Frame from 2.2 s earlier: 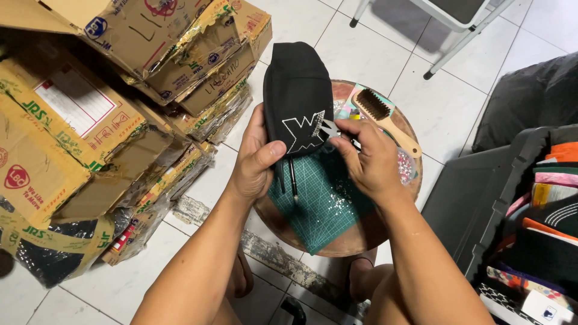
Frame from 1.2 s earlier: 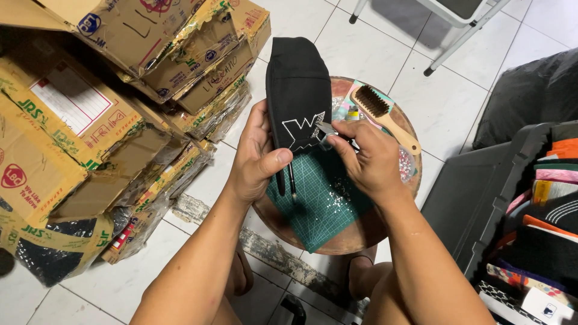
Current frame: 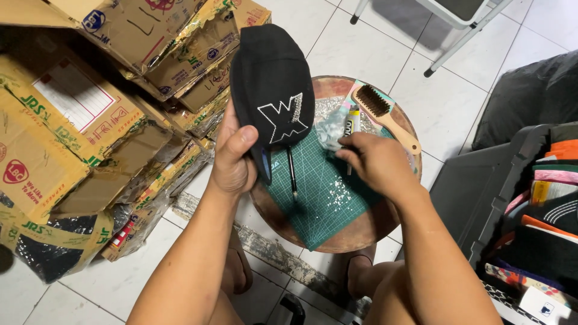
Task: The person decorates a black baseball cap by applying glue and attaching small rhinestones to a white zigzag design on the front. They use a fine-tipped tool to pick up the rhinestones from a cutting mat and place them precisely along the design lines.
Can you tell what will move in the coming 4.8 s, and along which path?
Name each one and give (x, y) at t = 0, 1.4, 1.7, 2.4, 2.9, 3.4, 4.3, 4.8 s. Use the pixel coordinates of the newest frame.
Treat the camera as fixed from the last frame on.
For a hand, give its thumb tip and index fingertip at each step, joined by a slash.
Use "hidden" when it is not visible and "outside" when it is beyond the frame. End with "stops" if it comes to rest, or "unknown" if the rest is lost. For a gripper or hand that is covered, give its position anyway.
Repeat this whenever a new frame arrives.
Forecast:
black baseball cap: (273, 90) (256, 99) (263, 95) (263, 103) (262, 102) (262, 112) (272, 120) (270, 119)
black rhinestone picker pen: (292, 172) (292, 172) (292, 172) (315, 164) (417, 176) (397, 187) (389, 187) (376, 195)
small thread snips: (341, 152) (369, 183) (378, 185) stops
left hand: (257, 130)/(254, 78) (222, 129)/(244, 99) (237, 135)/(253, 102) (238, 128)/(255, 100) (231, 126)/(252, 99) (225, 130)/(245, 104) (239, 134)/(255, 111) (234, 130)/(262, 105)
right hand: (340, 152)/(344, 144) (379, 187)/(373, 184) (316, 185)/(319, 180) (315, 182)/(321, 186) (397, 176)/(389, 167) (378, 183)/(379, 178) (374, 185)/(374, 181) (362, 195)/(361, 192)

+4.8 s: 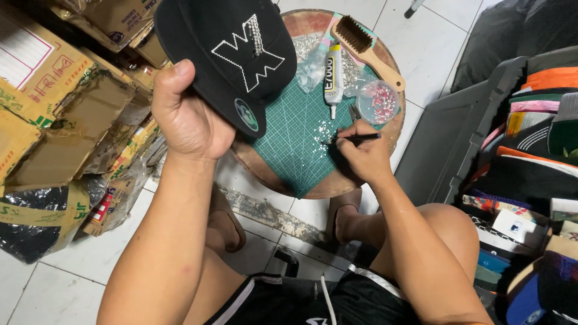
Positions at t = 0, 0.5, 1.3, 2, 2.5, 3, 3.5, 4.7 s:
black baseball cap: (227, 51) (225, 53) (241, 53) (298, 103) (284, 90) (262, 82) (265, 82) (280, 92)
black rhinestone picker pen: (356, 138) (351, 139) (377, 126) (399, 105) (412, 98) (365, 133) (356, 138) (382, 120)
left hand: (184, 66)/(215, 33) (183, 68)/(214, 32) (222, 82)/(227, 37) (284, 112)/(290, 83) (271, 103)/(270, 75) (243, 91)/(249, 67) (245, 87)/(251, 64) (265, 100)/(268, 74)
right hand: (342, 143)/(342, 141) (339, 143)/(337, 142) (369, 123)/(369, 124) (386, 108)/(386, 107) (396, 96)/(395, 96) (345, 139)/(344, 134) (339, 144)/(338, 139) (383, 118)/(380, 120)

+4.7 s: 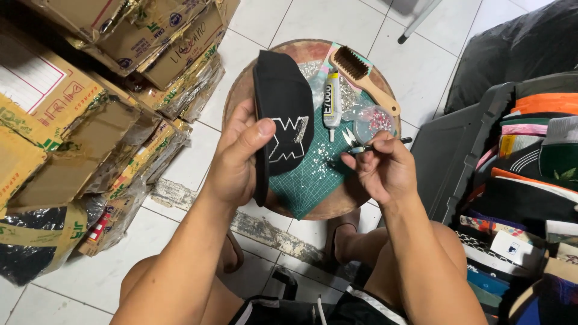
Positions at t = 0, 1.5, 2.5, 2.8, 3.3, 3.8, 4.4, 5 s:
black rhinestone picker pen: (379, 145) (375, 134) (353, 155) (353, 156) (359, 152) (386, 142) (369, 143) (353, 153)
left hand: (269, 124)/(272, 100) (272, 122)/(279, 101) (255, 124)/(269, 92) (259, 127)/(271, 91) (258, 125)/(269, 85) (269, 122)/(278, 101) (264, 119)/(273, 105) (263, 118)/(269, 101)
right hand: (379, 142)/(376, 143) (389, 129)/(379, 133) (341, 159)/(339, 159) (340, 159)/(338, 160) (347, 155)/(346, 154) (378, 139)/(374, 139) (355, 145)/(354, 143) (339, 160)/(336, 155)

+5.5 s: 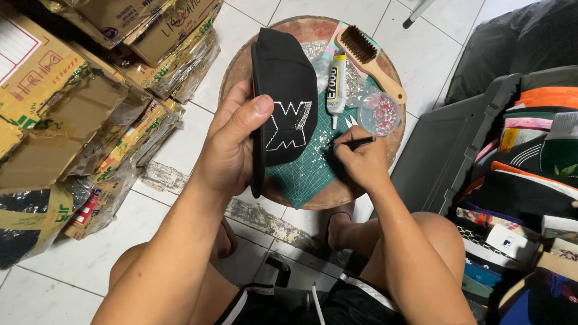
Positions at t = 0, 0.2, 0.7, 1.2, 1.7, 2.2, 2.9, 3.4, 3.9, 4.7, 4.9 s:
black baseball cap: (283, 100) (283, 100) (284, 99) (282, 99) (283, 100) (283, 100) (283, 100) (283, 101) (285, 101) (294, 111) (283, 104)
black rhinestone picker pen: (354, 143) (354, 143) (353, 143) (357, 141) (353, 144) (352, 145) (356, 142) (354, 143) (363, 138) (375, 132) (390, 129)
left hand: (267, 100)/(275, 83) (267, 102)/(274, 82) (268, 99)/(276, 83) (263, 100)/(272, 83) (267, 100)/(275, 86) (266, 100)/(275, 84) (268, 100)/(276, 84) (269, 102)/(277, 86) (269, 101)/(277, 86) (281, 97)/(286, 89) (265, 92)/(270, 87)
right hand: (339, 149)/(335, 144) (340, 149)/(336, 143) (338, 149)/(334, 145) (341, 146)/(338, 140) (336, 150)/(334, 145) (338, 151)/(335, 145) (342, 148)/(340, 145) (344, 149)/(339, 145) (346, 142)/(344, 139) (393, 126)/(383, 125) (377, 128)/(375, 127)

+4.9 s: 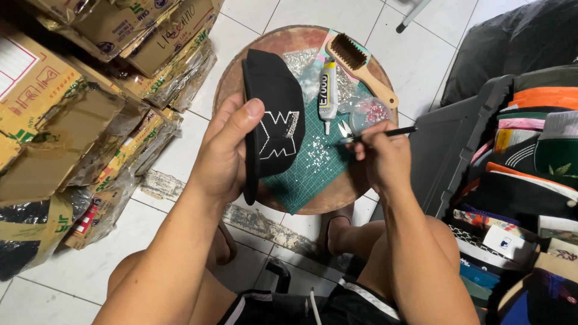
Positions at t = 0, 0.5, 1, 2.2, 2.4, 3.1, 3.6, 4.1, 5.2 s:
black rhinestone picker pen: (381, 135) (345, 148) (344, 148) (346, 146) (347, 145) (342, 148) (357, 140) (359, 136) (343, 139)
right hand: (368, 134)/(367, 133) (330, 155)/(328, 149) (330, 155)/(326, 150) (333, 153)/(328, 150) (333, 151)/(329, 148) (331, 155)/(327, 153) (347, 142)/(344, 140) (360, 134)/(353, 136) (331, 145)/(331, 144)

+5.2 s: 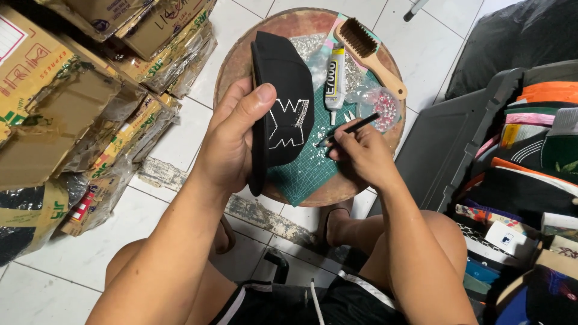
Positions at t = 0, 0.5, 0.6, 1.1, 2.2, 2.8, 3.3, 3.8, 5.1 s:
black baseball cap: (281, 101) (280, 99) (280, 99) (279, 98) (279, 97) (279, 97) (280, 97) (283, 101) (309, 116)
black rhinestone picker pen: (350, 129) (356, 136) (352, 138) (359, 132) (359, 140) (355, 141) (355, 140) (378, 132) (386, 124)
left hand: (267, 88)/(272, 84) (265, 88)/(270, 84) (264, 87)/(270, 84) (263, 86)/(269, 83) (259, 88)/(265, 83) (261, 88)/(267, 83) (262, 89)/(267, 83) (267, 90)/(272, 86) (309, 111)/(306, 94)
right hand: (337, 135)/(337, 134) (338, 141)/(338, 136) (334, 144)/(334, 139) (342, 134)/(343, 131) (343, 143)/(342, 139) (338, 147)/(337, 142) (340, 144)/(338, 141) (372, 129)/(372, 131) (371, 119)/(370, 122)

